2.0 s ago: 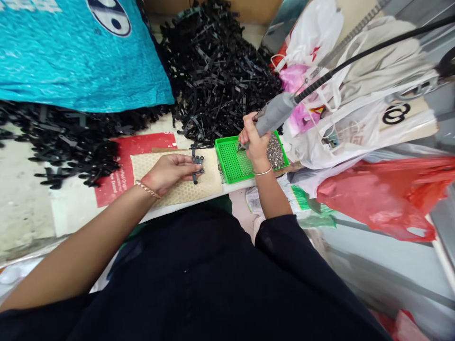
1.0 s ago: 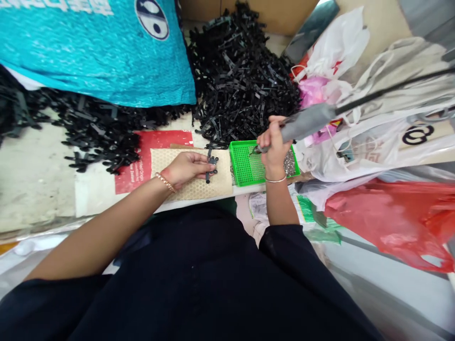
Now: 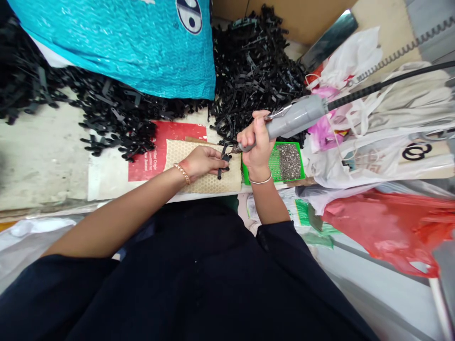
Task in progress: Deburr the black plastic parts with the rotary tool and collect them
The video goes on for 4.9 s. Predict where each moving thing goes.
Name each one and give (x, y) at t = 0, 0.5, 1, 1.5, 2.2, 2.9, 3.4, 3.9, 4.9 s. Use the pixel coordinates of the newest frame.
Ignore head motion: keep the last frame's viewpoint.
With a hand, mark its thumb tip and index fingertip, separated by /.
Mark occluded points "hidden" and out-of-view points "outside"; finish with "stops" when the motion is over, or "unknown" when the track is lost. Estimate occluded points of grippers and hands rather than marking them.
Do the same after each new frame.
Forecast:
grey corded rotary tool: (291, 119) (287, 121) (274, 113) (332, 125) (306, 132) (307, 133) (305, 134) (295, 131) (285, 132)
left hand: (236, 168)/(224, 162) (236, 167)/(224, 162) (235, 169)/(221, 164) (235, 163)/(226, 160) (226, 158)/(224, 158) (227, 159)/(225, 158) (229, 159)/(225, 157) stops
right hand: (260, 111)/(247, 114) (257, 113)/(249, 117) (239, 114)/(236, 123) (301, 114)/(295, 117) (283, 129)/(280, 129) (283, 130)/(278, 129) (282, 130)/(278, 133) (265, 124)/(253, 126) (254, 128)/(249, 130)

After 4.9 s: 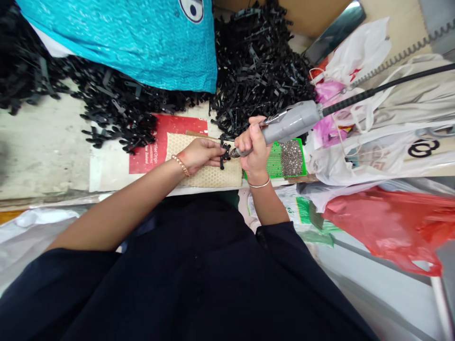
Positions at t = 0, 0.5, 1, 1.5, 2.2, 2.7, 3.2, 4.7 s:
grey corded rotary tool: (287, 124) (280, 126) (305, 124) (311, 130) (308, 129) (312, 125) (287, 117) (315, 144)
right hand: (255, 120)/(250, 122) (245, 125)/(242, 132) (265, 125)/(258, 120) (287, 125)/(284, 125) (282, 127)/(281, 128) (288, 113)/(271, 112) (258, 107)/(248, 111) (280, 139)/(281, 136)

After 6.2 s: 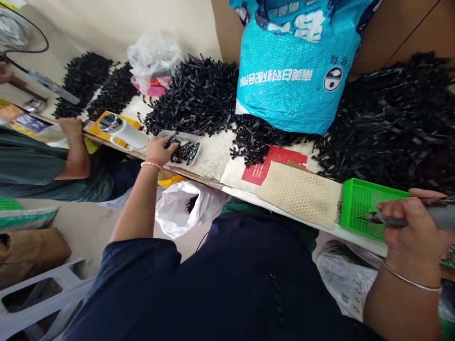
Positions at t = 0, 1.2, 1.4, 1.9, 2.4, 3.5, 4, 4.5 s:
grey corded rotary tool: (430, 214) (418, 212) (421, 213) hidden hidden hidden hidden hidden
long black plastic strip: hidden hidden hidden hidden hidden hidden (342, 143) (288, 164)
left hand: (176, 144)/(173, 137) (179, 145)/(170, 141) (182, 149)/(173, 143) (190, 131)/(191, 126) (206, 122)/(210, 125) (224, 117)/(223, 118) (270, 159)/(271, 165) (286, 173)/(281, 177)

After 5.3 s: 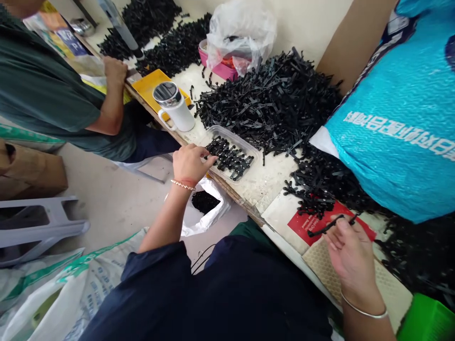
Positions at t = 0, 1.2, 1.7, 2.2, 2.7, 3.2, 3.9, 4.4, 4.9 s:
left hand: (215, 156)/(208, 158) (215, 153)/(213, 155) (214, 151)/(211, 153) (216, 160)/(210, 161) (214, 160)/(210, 162) (209, 155)/(209, 158) (210, 152)/(207, 148) (214, 147)/(216, 143) (222, 148)/(222, 144)
right hand: (335, 218)/(338, 229) (334, 220)/(336, 227) (338, 222)/(338, 229) (337, 224)/(338, 232) (338, 225)/(339, 234) (332, 225)/(333, 231) (329, 225)/(329, 229) (331, 226)/(330, 231) (333, 227)/(333, 231)

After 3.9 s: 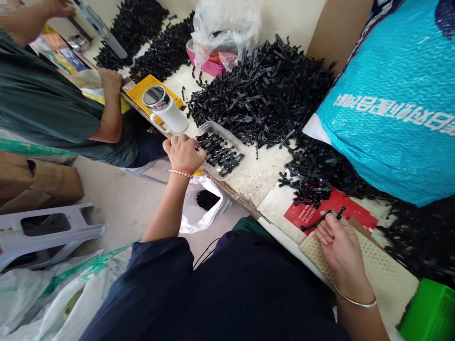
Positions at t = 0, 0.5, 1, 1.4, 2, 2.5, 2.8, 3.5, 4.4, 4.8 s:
long black plastic strip: (323, 220) (324, 220) (326, 221) (333, 228) (360, 259) (369, 266) (364, 256) (358, 249) (354, 249) (352, 249)
left hand: (203, 150)/(202, 147) (207, 145)/(210, 141) (214, 146)/(215, 141) (229, 153)/(229, 149) (229, 176)/(224, 164) (196, 140)/(198, 137) (200, 140)/(200, 139) (199, 140)/(200, 135) (198, 138)/(196, 138) (191, 141)/(190, 140)
right hand: (324, 213)/(326, 218) (325, 214)/(327, 219) (327, 215)/(330, 219) (336, 224)/(337, 225) (371, 260)/(360, 252) (378, 264)/(370, 265) (371, 253)/(364, 253) (364, 247)/(355, 245) (358, 247)/(349, 245) (358, 247)/(349, 245)

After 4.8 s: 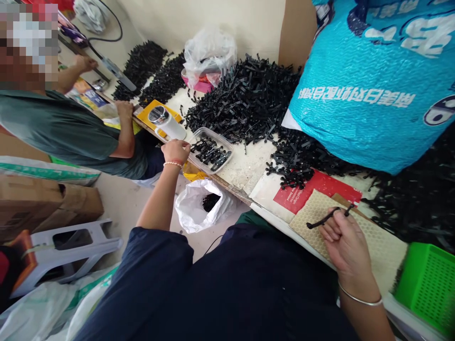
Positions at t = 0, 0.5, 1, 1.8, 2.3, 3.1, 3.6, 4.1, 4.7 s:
long black plastic strip: (331, 216) (331, 213) (353, 223) (321, 207) (324, 208) (377, 221) (345, 223) (314, 202) (314, 203)
left hand: (189, 146)/(188, 146) (271, 186)/(276, 179) (230, 155)/(234, 151) (198, 155)/(194, 155) (218, 157)/(221, 156) (328, 210)/(330, 208) (255, 160)/(259, 156) (204, 151)/(201, 151) (198, 149)/(198, 150)
right hand: (332, 210)/(331, 214) (331, 211)/(335, 212) (358, 220)/(359, 219) (318, 205)/(323, 205) (321, 206)/(327, 207) (364, 226)/(362, 211) (354, 216)/(347, 217) (313, 196)/(312, 196) (312, 197)/(311, 198)

